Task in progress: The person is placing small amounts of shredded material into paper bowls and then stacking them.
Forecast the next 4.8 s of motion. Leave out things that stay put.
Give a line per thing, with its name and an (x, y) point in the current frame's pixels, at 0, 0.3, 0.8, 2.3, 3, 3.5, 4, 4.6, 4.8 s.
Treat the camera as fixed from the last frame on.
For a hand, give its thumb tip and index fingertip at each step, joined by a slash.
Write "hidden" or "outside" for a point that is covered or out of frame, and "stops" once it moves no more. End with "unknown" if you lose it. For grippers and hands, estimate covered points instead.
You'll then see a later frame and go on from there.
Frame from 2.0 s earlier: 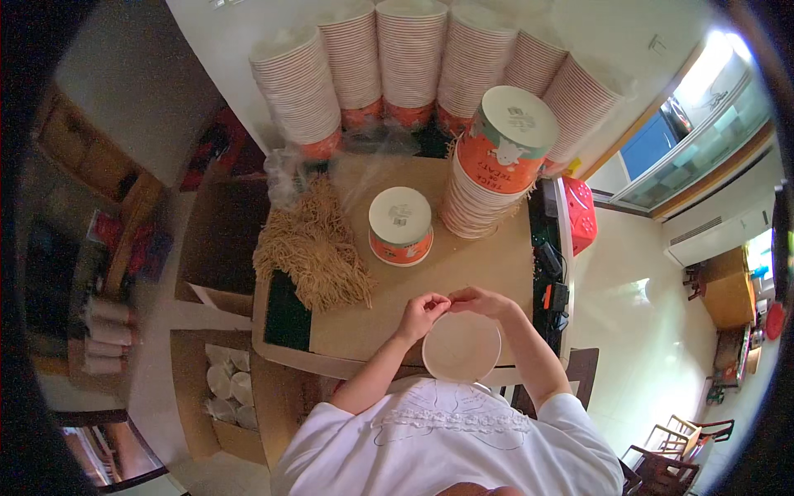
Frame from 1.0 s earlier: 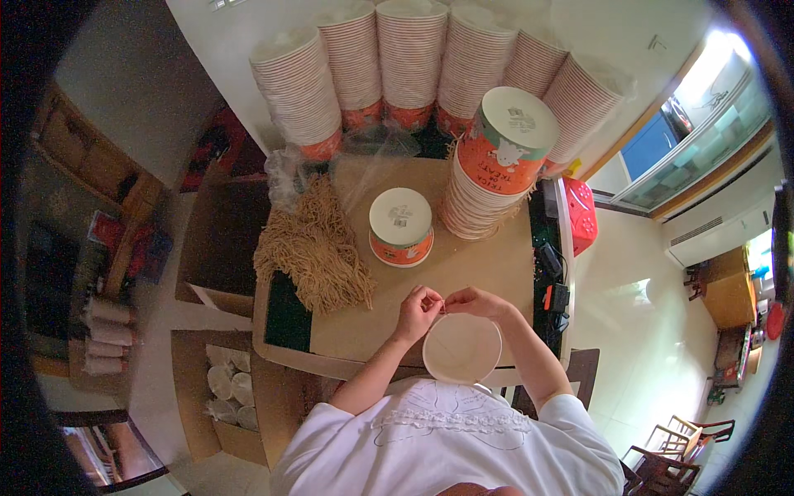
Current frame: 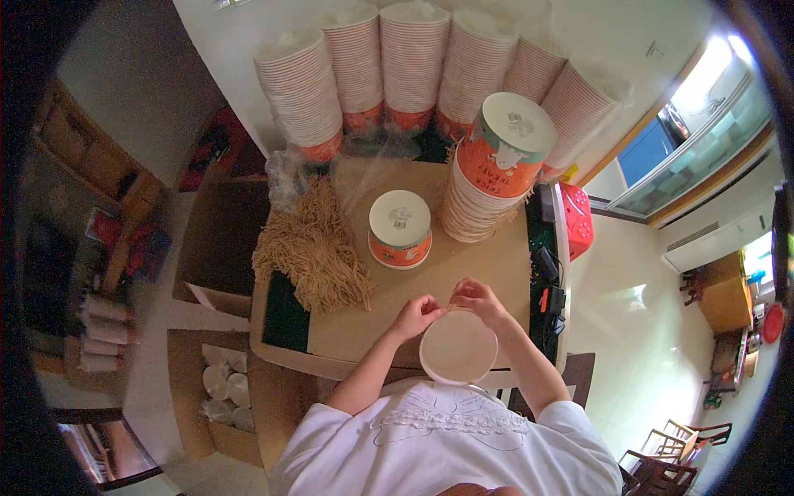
tan twine string: (448, 308) (450, 309) (442, 310) (445, 333) (444, 337) (445, 341) (444, 334) (451, 314) (451, 312)
left hand: (439, 312)/(438, 309) (444, 318)/(442, 314) (438, 322)/(438, 312) (447, 312)/(457, 303) (447, 317)/(447, 314) (457, 314)/(443, 301) (451, 315)/(444, 306) (441, 308)/(447, 309) (440, 308)/(446, 309)

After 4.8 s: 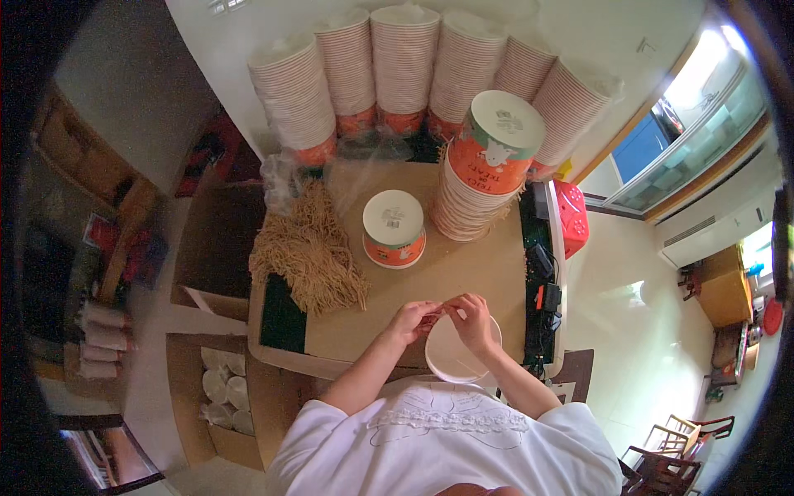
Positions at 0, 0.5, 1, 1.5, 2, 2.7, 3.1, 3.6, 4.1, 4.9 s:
paper bucket with white interior: (463, 346) (464, 346) (461, 347) (461, 347) (457, 346) (458, 345) (458, 345) (458, 344) (445, 344) (451, 349)
tan twine string: (445, 310) (445, 315) (450, 336) (451, 342) (448, 341) (444, 341) (441, 342) (442, 341) (445, 327) (440, 308)
right hand: (449, 309)/(450, 306) (448, 312)/(446, 306) (444, 308)/(446, 306) (446, 308)/(447, 307) (448, 293)/(447, 293) (446, 294)/(442, 283) (453, 292)/(453, 290) (452, 287)/(455, 287) (447, 297)/(449, 295) (447, 298)/(447, 298)

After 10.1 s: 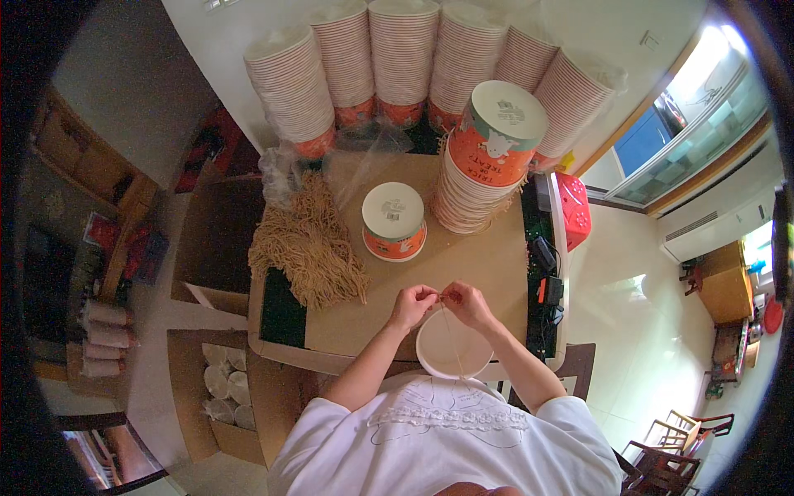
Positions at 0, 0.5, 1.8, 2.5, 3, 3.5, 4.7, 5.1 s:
tan twine string: (449, 326) (451, 326) (451, 325) (453, 326) (446, 310) (441, 323) stops
left hand: (435, 296)/(437, 295) (434, 296)/(437, 294) (442, 299)/(445, 297) (438, 295)/(440, 295) (437, 305)/(439, 305) (444, 335)/(447, 334) (438, 330)/(448, 329) (436, 328)/(442, 329)
right hand: (446, 299)/(447, 296) (448, 297)/(446, 291) (449, 296)/(447, 293) (454, 300)/(459, 296) (449, 316)/(453, 313) (448, 347)/(447, 345) (449, 345)/(451, 345) (453, 344)/(455, 343)

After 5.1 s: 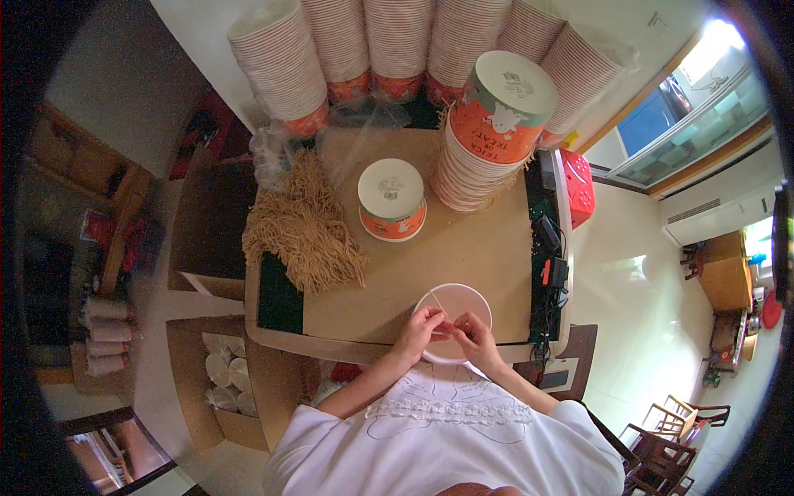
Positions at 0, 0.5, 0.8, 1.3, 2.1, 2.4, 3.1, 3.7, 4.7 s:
paper bucket with white interior: (453, 322) (455, 323) (456, 323) (442, 325) (442, 325) (444, 323) (451, 324) (454, 323) (472, 322)
tan twine string: (443, 310) (443, 311) (446, 308) (445, 307) (443, 307) (449, 299) (460, 308) (471, 300) (471, 280)
left hand: (437, 312)/(443, 313) (433, 303)/(445, 308) (438, 297)/(448, 302) (440, 292)/(447, 300) (443, 307)/(448, 304) (437, 311)/(443, 309) (449, 295)/(455, 300) (463, 289)/(461, 280) (453, 295)/(461, 274)
right hand: (454, 330)/(456, 328) (453, 334)/(455, 334) (450, 332)/(445, 324) (450, 339)/(443, 334) (446, 294)/(441, 296) (453, 292)/(445, 292) (459, 325)/(456, 327) (473, 312)/(466, 315) (476, 261)/(473, 266)

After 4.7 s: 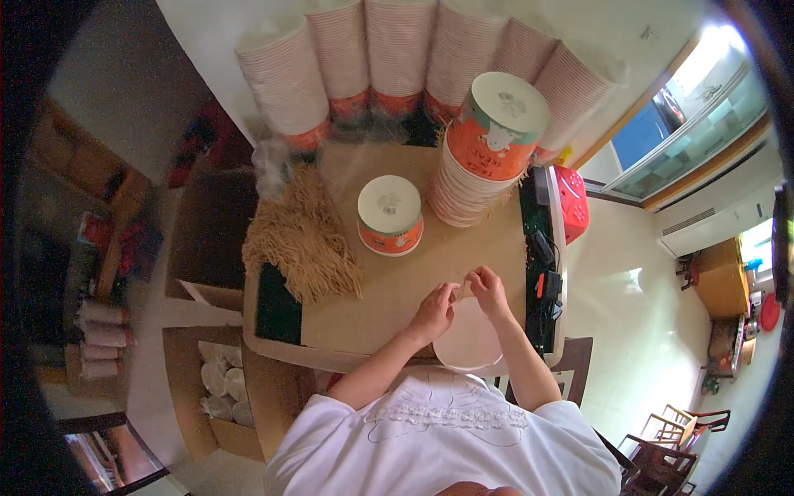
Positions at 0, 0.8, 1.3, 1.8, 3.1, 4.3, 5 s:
tan twine string: (466, 293) (480, 301) (458, 292) (464, 297) (472, 320) stops
left hand: (449, 307)/(457, 286) (459, 294)/(458, 296) (454, 290)/(457, 297) (457, 297)/(458, 300) (460, 297)/(456, 300) (460, 307)/(459, 304) (460, 307)/(458, 303)
right hand: (472, 274)/(469, 279) (476, 273)/(473, 277) (463, 291)/(465, 294) (470, 286)/(469, 292) stops

